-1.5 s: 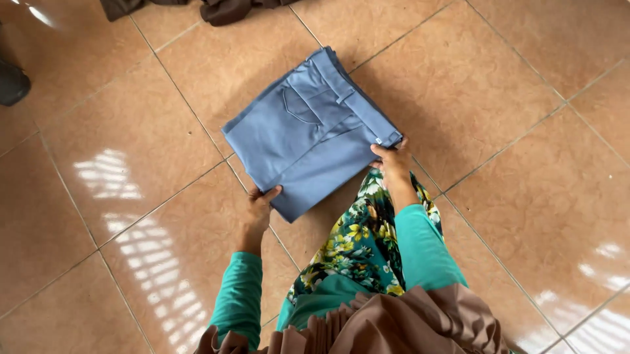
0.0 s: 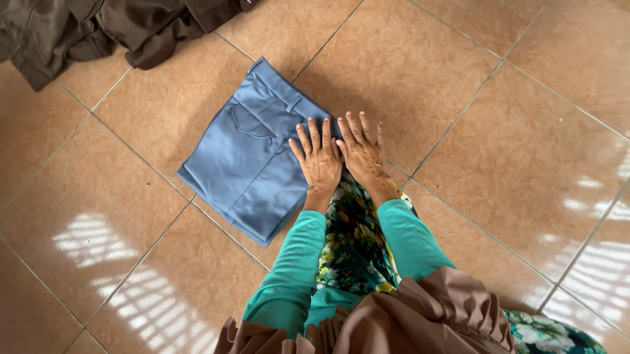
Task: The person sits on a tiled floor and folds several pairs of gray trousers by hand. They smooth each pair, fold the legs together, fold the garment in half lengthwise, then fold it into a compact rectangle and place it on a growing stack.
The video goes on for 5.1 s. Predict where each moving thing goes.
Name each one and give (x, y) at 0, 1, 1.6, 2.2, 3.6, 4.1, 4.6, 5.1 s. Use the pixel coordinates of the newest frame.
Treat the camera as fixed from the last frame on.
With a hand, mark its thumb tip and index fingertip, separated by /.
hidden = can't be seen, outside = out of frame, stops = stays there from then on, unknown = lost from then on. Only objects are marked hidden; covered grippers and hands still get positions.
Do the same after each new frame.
left hand: (334, 141)/(326, 120) (437, 169)/(436, 148) (571, 267)/(577, 245) outside outside outside outside (559, 244)/(560, 246)
right hand: (339, 141)/(340, 118) (447, 174)/(464, 157) (575, 272)/(601, 269) outside outside outside outside (598, 345)/(593, 345)

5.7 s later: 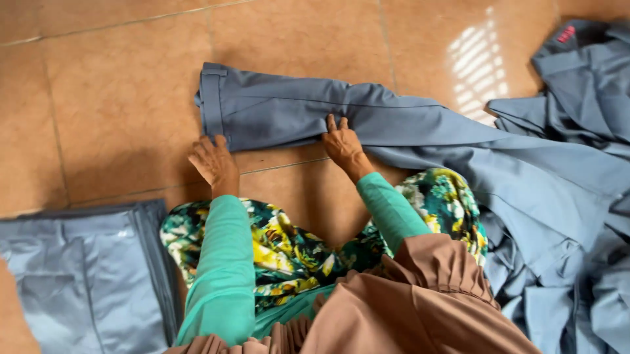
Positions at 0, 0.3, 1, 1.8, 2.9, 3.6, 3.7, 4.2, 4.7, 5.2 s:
gray-blue trousers: (413, 128) (349, 134) (315, 132) (251, 133) (262, 110) (274, 110) (275, 109) (277, 111) (277, 110) (272, 107)
left hand: (226, 157)/(224, 149) (263, 142)/(271, 161) (195, 101)/(209, 112) (143, 161)/(141, 174) (314, 155)/(314, 148) (310, 164)/(310, 159) (310, 164)/(310, 155) (310, 164)/(308, 162) (309, 165)/(308, 163) (307, 164)/(308, 157)
right hand: (333, 139)/(332, 138) (284, 157)/(286, 158) (431, 111)/(421, 112) (340, 171)/(335, 171) (439, 100)/(450, 96) (460, 137)/(457, 131) (455, 133)/(457, 132) (443, 130)/(451, 116) (444, 119)/(449, 100) (437, 123)/(454, 123)

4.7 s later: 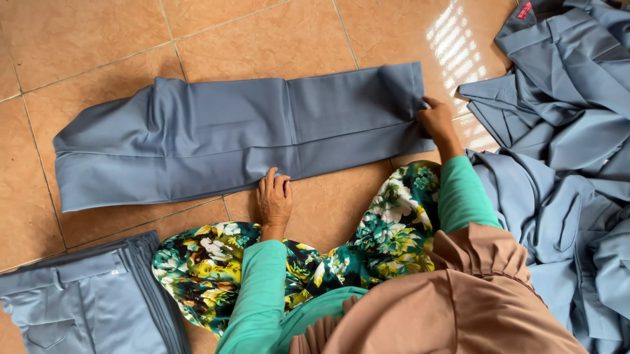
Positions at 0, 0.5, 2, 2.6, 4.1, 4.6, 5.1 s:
gray-blue trousers: (246, 135) (242, 133) (240, 148) (247, 152) (262, 152) (256, 145) (255, 145)
left hand: (288, 182)/(286, 180) (285, 182)/(285, 175) (242, 176)/(233, 170) (296, 161)/(289, 141) (144, 156)/(152, 163) (154, 183)/(150, 184) (142, 187)/(152, 191)
right hand: (415, 116)/(417, 97) (407, 122)/(424, 119) (353, 140)/(373, 122) (348, 128)/(350, 108) (229, 148)/(225, 134) (238, 143)/(238, 122) (227, 151)/(233, 124)

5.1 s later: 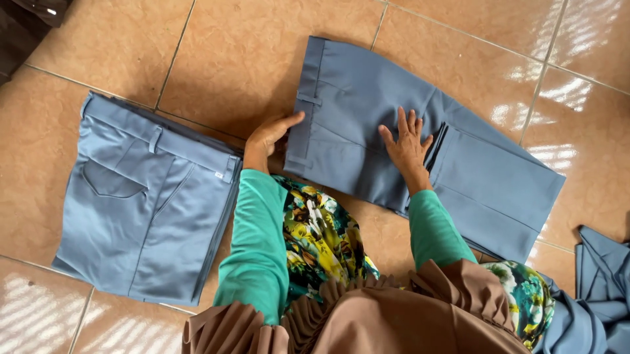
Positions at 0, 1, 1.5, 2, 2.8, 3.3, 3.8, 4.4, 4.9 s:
gray-blue trousers: (418, 148) (410, 146) (412, 142) (412, 142) (444, 154) (405, 145) (409, 142) (412, 144) (408, 150)
left hand: (308, 111)/(289, 114) (289, 137)/(270, 127) (278, 130)/(273, 116) (415, 196)/(424, 176) (448, 182)/(448, 187) (359, 148)/(344, 136) (335, 158)/(329, 140) (375, 153)/(372, 133) (346, 156)/(324, 143)
right hand: (378, 130)/(397, 110) (353, 139)/(362, 123) (390, 171)/(391, 158) (516, 213)/(540, 213) (511, 177)/(535, 151) (440, 173)/(451, 160) (458, 192)/(477, 181) (431, 176)/(448, 160) (408, 208)/(439, 178)

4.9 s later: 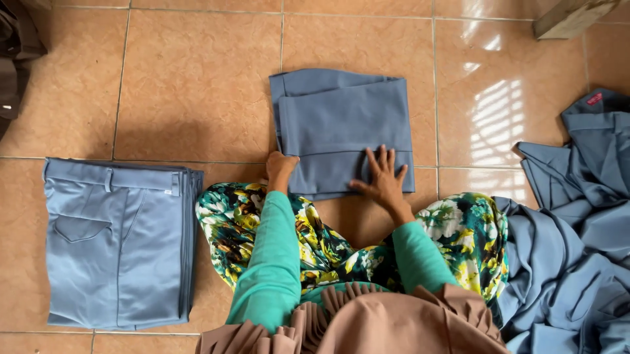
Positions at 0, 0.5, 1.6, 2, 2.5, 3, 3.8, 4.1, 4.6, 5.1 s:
gray-blue trousers: (343, 133) (334, 136) (340, 121) (340, 124) (331, 149) (335, 130) (109, 249) (111, 247) (104, 255) (104, 255)
left hand: (296, 157)/(275, 152) (310, 144)/(289, 143) (298, 141)/(286, 147) (337, 164)/(328, 175) (332, 196)/(317, 193) (284, 178)/(278, 164) (134, 321)/(112, 325) (136, 320)/(92, 341) (157, 216)/(130, 205) (171, 200)/(145, 190)
right hand: (351, 181)/(370, 147) (373, 197)/(365, 159) (376, 165)/(376, 165) (363, 175)/(364, 175) (383, 125)/(399, 136) (390, 76)/(395, 71) (169, 203)/(180, 173) (174, 200)/(185, 161) (167, 208)/(139, 191) (181, 195)/(162, 173)

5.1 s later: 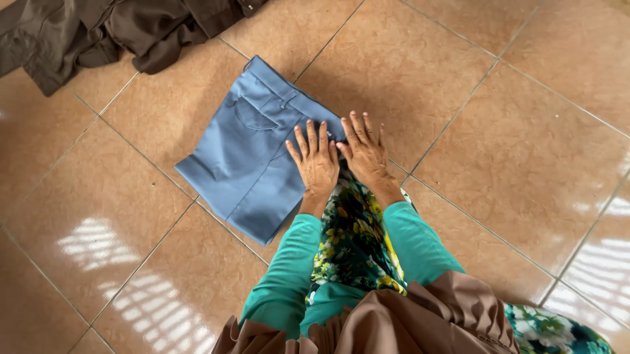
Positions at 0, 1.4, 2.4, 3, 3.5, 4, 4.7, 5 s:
left hand: (333, 142)/(325, 123) (628, 345)/outside outside outside outside outside (553, 227)/(558, 233) (466, 177)/(478, 177)
right hand: (340, 143)/(344, 118) (619, 343)/outside outside outside outside outside (610, 345)/(604, 342) (553, 261)/(555, 255)

